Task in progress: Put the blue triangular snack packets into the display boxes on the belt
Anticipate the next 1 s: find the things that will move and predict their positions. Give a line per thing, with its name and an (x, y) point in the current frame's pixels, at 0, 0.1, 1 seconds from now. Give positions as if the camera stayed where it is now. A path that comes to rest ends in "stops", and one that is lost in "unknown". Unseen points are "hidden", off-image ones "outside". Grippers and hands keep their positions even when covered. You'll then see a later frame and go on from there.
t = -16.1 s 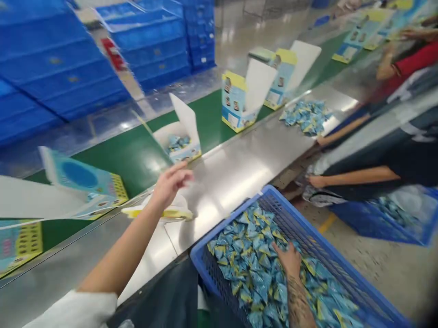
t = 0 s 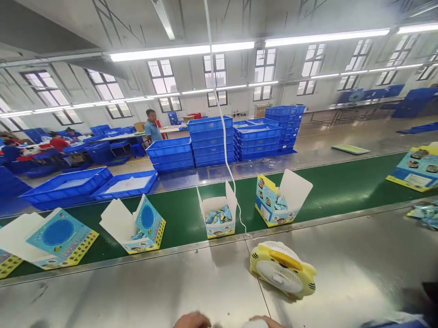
white earbud case: hidden (248, 327) (273, 314)

